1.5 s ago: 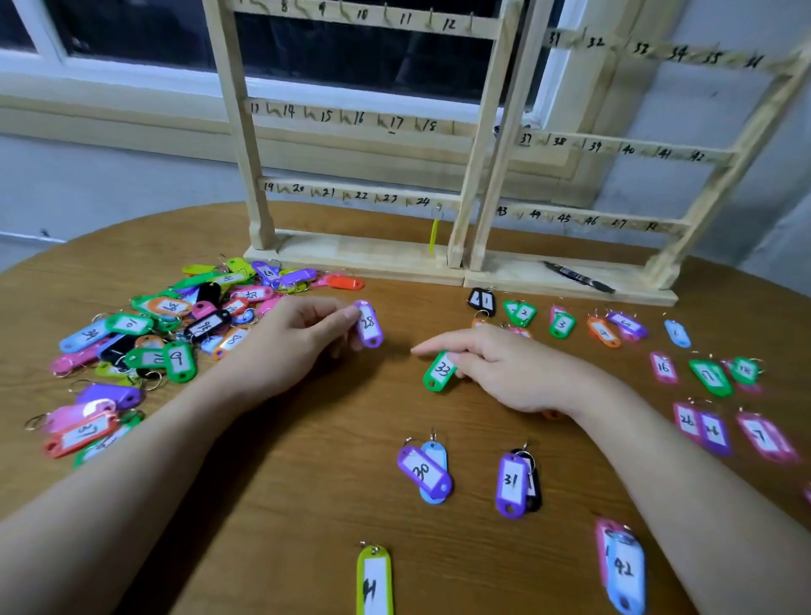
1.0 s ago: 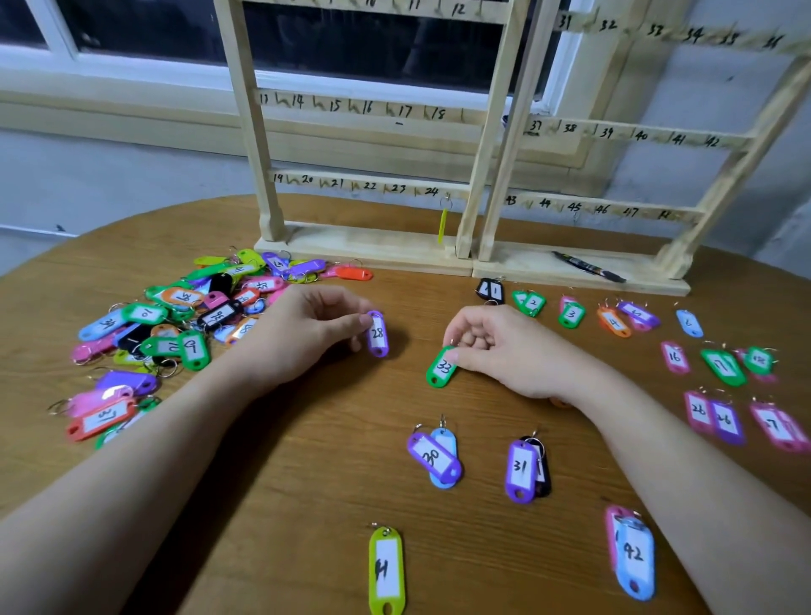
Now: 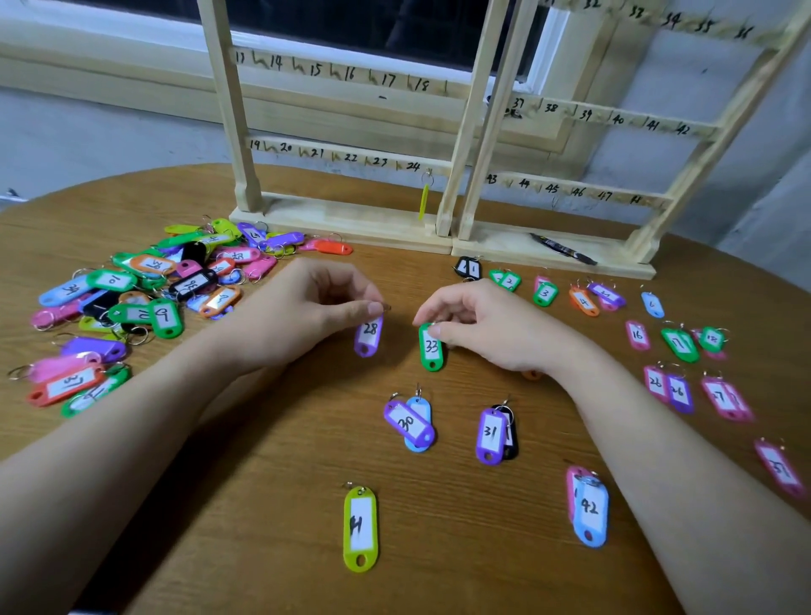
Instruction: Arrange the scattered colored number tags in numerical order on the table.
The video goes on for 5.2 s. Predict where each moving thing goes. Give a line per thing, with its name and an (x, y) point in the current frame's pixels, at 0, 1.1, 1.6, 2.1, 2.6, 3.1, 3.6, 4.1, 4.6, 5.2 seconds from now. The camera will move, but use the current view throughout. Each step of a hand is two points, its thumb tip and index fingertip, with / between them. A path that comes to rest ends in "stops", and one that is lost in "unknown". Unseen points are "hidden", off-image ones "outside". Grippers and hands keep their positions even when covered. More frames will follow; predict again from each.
purple tag 28: (367, 335) (525, 357) (641, 372) (776, 391) (791, 406) stops
green tag 33: (431, 346) (647, 450) stops
red tag 23: (332, 247) (332, 247) (332, 247) (332, 247) (332, 247) (332, 247) (332, 247) (329, 247) (357, 258) (462, 308)
left hand: (379, 309)/(379, 311) (518, 339)/(517, 337) (644, 355)/(642, 351) (774, 378)/(779, 370) (796, 378)/(790, 373) (539, 269)/(539, 271) (242, 259)/(219, 242) (258, 248)/(253, 253) (248, 248)/(239, 252) (313, 254)/(312, 279)
right hand: (430, 328)/(415, 329) (638, 425)/(635, 425) (772, 427)/(768, 426) outside outside (694, 311)/(697, 315) (392, 271)/(387, 260) (326, 246)/(330, 244) (363, 256)/(356, 255) (471, 295)/(460, 307)

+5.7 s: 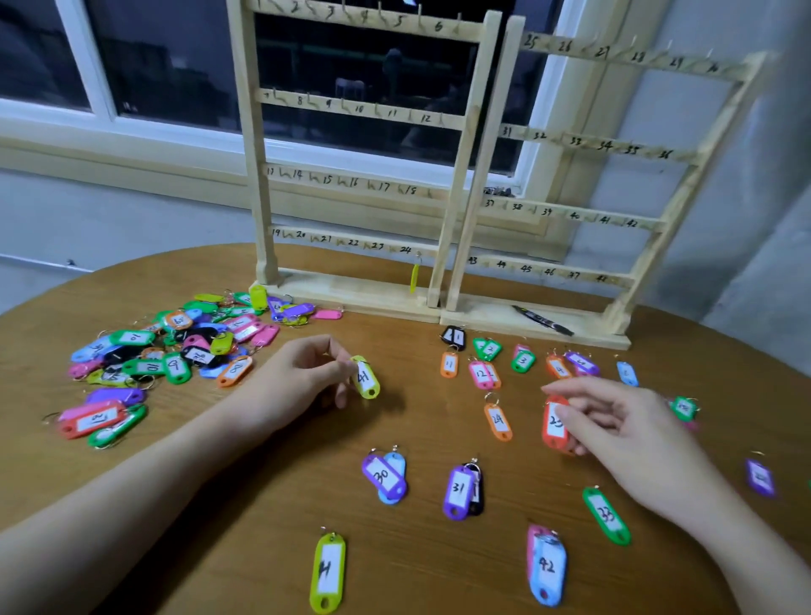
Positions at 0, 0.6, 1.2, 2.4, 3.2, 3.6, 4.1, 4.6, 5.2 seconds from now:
red tag 23: (555, 422) (609, 440) (479, 409) (435, 413) stops
yellow tag 41: (365, 377) (459, 387) (425, 380) (339, 555) (328, 564) stops
red tag 29: hidden hidden hidden hidden hidden hidden hidden (279, 350) (364, 355)
orange tag 10: (234, 370) (234, 370) (234, 370) (234, 370) hidden hidden hidden (238, 345) (294, 367)
yellow tag 15: (222, 344) (222, 344) (222, 344) (222, 344) (222, 344) (222, 344) (244, 335) (290, 335) (290, 335)
left hand: (355, 364)/(348, 375) (455, 376)/(466, 369) (419, 360)/(434, 363) (338, 537)/(343, 531) (268, 358)/(237, 347) (244, 340)/(241, 333) (221, 309)/(218, 341) (221, 325)/(242, 312) (286, 363)/(287, 360)
right hand: (558, 415)/(539, 398) (616, 427)/(609, 426) (475, 384)/(475, 396) (427, 456)/(425, 473) (288, 350)/(277, 353) (261, 334)/(268, 322) (261, 342)/(251, 335) (299, 330)/(293, 334) (376, 330)/(373, 343)

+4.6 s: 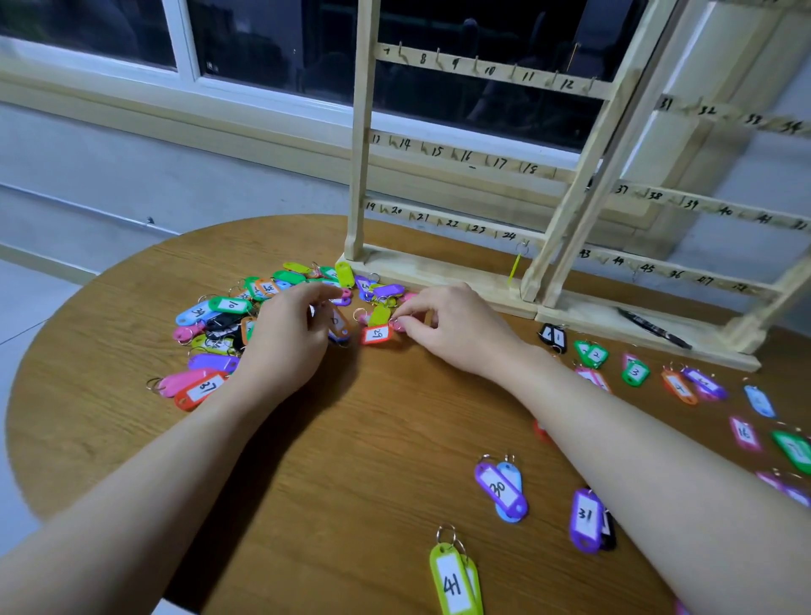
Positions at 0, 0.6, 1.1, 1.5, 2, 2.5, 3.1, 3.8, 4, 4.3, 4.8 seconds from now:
red tag 29: (376, 334) (480, 351) (589, 410) (609, 424) (779, 396) outside outside outside outside outside outside
orange tag 10: (337, 325) (405, 357) (548, 381) (536, 399) (610, 371) (785, 392) outside outside stops
left hand: (321, 302)/(340, 289) (393, 351)/(394, 348) (528, 364)/(537, 368) (514, 386)/(531, 378) (586, 360)/(587, 356) (762, 380)/(765, 379) outside (763, 368)/(765, 366) (674, 376)/(682, 381) (656, 419)/(660, 423) (742, 499)/(776, 515)
right hand: (400, 315)/(391, 318) (495, 326)/(490, 339) (615, 387)/(601, 396) (620, 396)/(625, 404) (790, 384)/(799, 380) outside outside outside outside outside outside

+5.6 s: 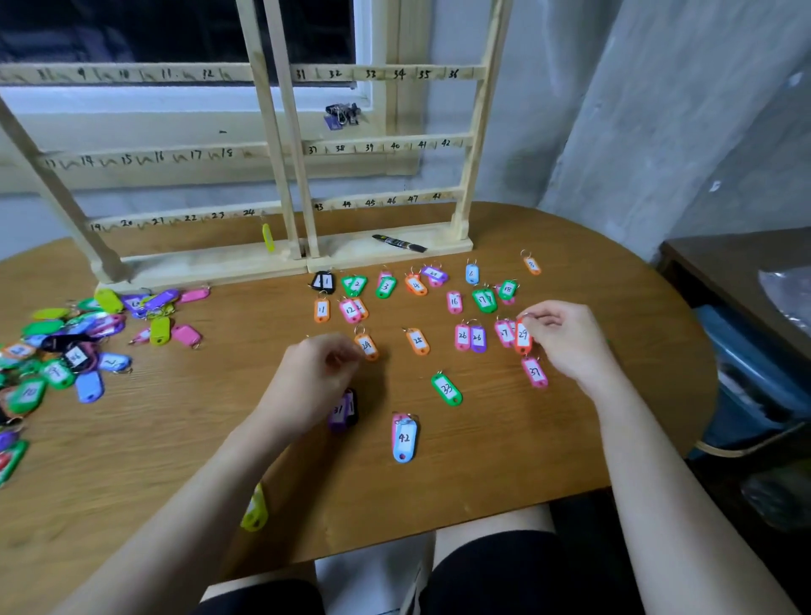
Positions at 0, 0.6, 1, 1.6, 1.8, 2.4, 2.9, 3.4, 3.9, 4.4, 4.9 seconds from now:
red tag 29: (522, 335) (596, 326) hidden hidden hidden hidden hidden hidden hidden hidden (594, 328)
yellow tag 15: (160, 330) (160, 330) (160, 330) (160, 330) (160, 330) (158, 326) (171, 345) (172, 340) (169, 347) (243, 344) (328, 360)
black tag 36: (77, 356) (77, 356) (77, 356) (77, 356) (77, 356) (90, 344) (114, 345) (97, 344) (68, 349) (89, 341) (252, 323)
left hand: (354, 362)/(366, 361) (399, 338)/(412, 336) (305, 331)/(309, 328) (43, 394)/(24, 372) (54, 388)/(38, 365) (97, 350)/(82, 344) (109, 353)/(101, 344) (97, 354)/(91, 346) (66, 356)/(80, 354) (97, 339)/(102, 358) (246, 314)/(248, 308)
right hand: (528, 318)/(518, 316) (602, 312)/(592, 311) (493, 264)/(489, 269) (148, 354)/(142, 348) (126, 352)/(136, 323) (163, 319)/(164, 329) (174, 353)/(167, 345) (173, 345)/(167, 342) (174, 328)/(165, 343) (247, 330)/(244, 336) (333, 342)/(328, 348)

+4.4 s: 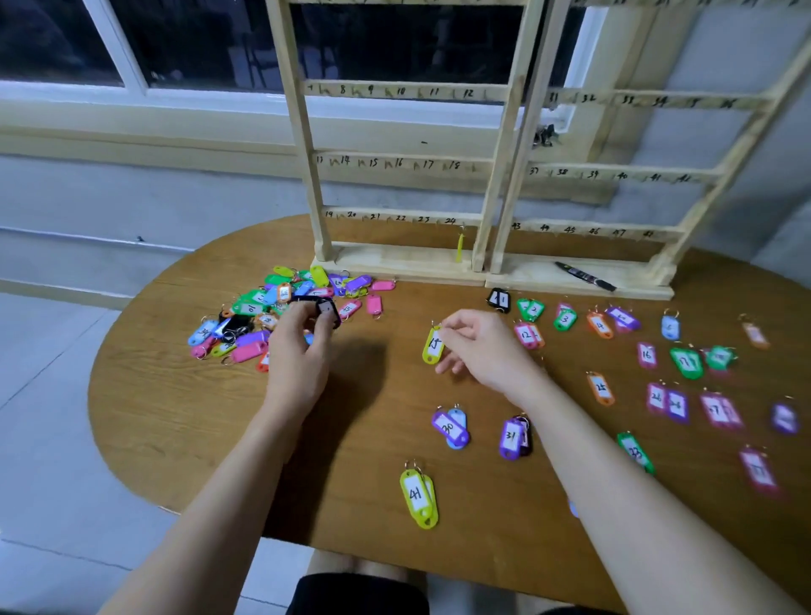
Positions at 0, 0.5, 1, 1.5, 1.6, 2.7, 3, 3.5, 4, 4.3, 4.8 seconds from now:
yellow tag 15: (433, 345) (514, 385) (617, 422) (649, 380) (635, 365) (605, 355) stops
black tag 36: (327, 312) (454, 329) (540, 352) (547, 344) (547, 344) (583, 419) (637, 451) (777, 476) (715, 464) stops
left hand: (329, 311)/(330, 328) (449, 319)/(451, 314) (539, 337)/(532, 347) (544, 327)/(545, 335) (544, 325)/(546, 334) (585, 397)/(585, 405) (631, 432)/(632, 438) (771, 457)/(779, 460) (727, 449)/(730, 444) (658, 409)/(658, 409) (322, 358)/(328, 357)
right hand: (441, 333)/(438, 339) (525, 368)/(518, 373) (631, 409)/(628, 410) (661, 366)/(657, 368) (647, 350)/(641, 352) (665, 353)/(658, 360) (750, 411)/(745, 412) outside outside (767, 409)/(752, 417) (452, 329)/(449, 334)

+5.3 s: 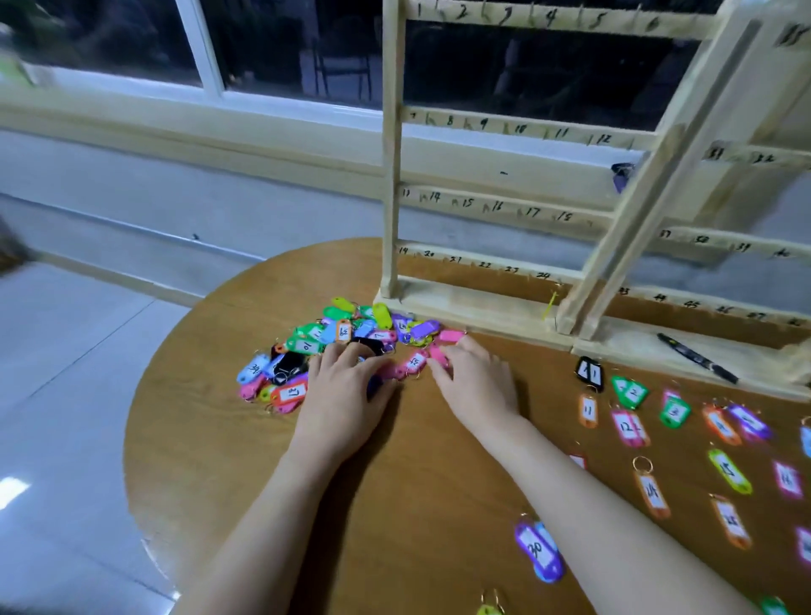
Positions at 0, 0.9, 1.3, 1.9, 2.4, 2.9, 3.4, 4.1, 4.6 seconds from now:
pink tag 25: (438, 356) (443, 348) (440, 350) (453, 361) (641, 507) (772, 576) (767, 538) outside (737, 517)
pink tag 11: (386, 371) (386, 354) (377, 351) (381, 364) (487, 429) (588, 437) (600, 406) hidden hidden
left hand: (395, 380)/(390, 362) (382, 357)/(381, 357) (367, 361)/(373, 357) (369, 362)/(377, 369) (483, 427)/(487, 435) (575, 416)/(566, 424) (593, 388)/(575, 389) (657, 427)/(664, 437) (644, 442)/(643, 450)
right hand: (432, 354)/(441, 356) (450, 349)/(451, 360) (446, 348)/(444, 343) (461, 351)/(449, 343) (648, 499)/(647, 481) (786, 572)/(788, 562) (783, 532)/(783, 523) outside (755, 495)/(751, 502)

